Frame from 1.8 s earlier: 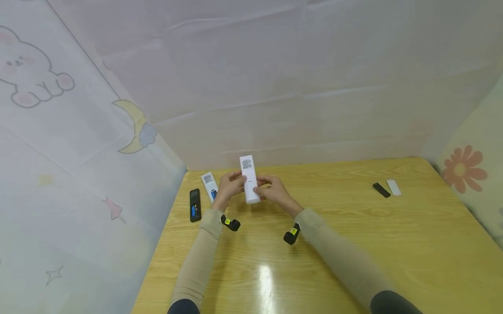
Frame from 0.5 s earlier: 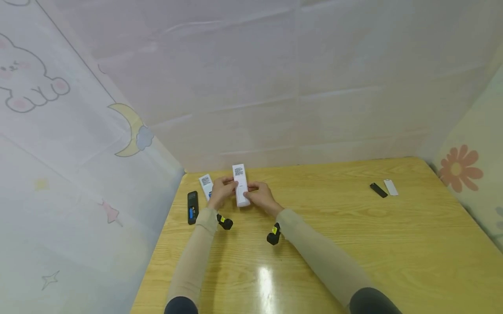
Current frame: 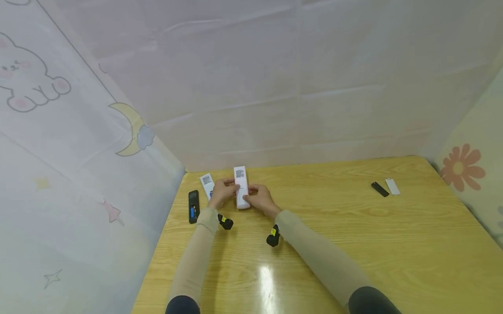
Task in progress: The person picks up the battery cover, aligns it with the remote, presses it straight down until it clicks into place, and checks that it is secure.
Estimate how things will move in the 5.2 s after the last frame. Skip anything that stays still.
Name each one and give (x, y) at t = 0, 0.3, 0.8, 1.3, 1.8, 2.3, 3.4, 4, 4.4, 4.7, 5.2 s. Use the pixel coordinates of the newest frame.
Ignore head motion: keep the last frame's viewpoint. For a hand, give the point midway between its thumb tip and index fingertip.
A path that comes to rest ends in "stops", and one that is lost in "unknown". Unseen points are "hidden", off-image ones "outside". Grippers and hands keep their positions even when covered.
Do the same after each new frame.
left hand: (242, 183) (241, 184) (238, 186) (239, 188) (240, 188) (240, 188) (231, 181) (223, 181) (217, 184) (215, 186) (213, 185)
right hand: (250, 194) (249, 195) (247, 197) (247, 199) (247, 199) (247, 199) (256, 190) (263, 183) (267, 180) (271, 177) (283, 173)

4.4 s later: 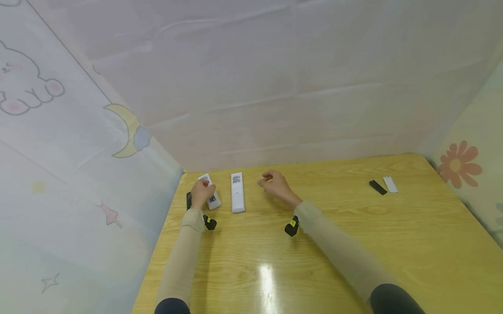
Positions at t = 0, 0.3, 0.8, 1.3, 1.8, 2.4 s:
right hand: (265, 179) (269, 177) (281, 173) (306, 157) (322, 153) (340, 151)

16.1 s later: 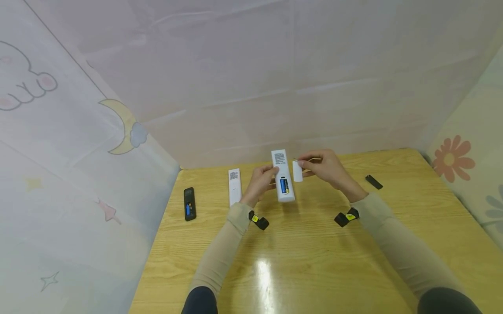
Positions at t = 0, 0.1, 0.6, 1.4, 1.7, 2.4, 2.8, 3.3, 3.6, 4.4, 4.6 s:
white battery cover: (298, 171) (297, 171) (296, 172) (294, 175) (294, 176) (293, 178) (292, 179) stops
right hand: (304, 162) (303, 162) (302, 164) (300, 166) (300, 167) (299, 168) (299, 170) stops

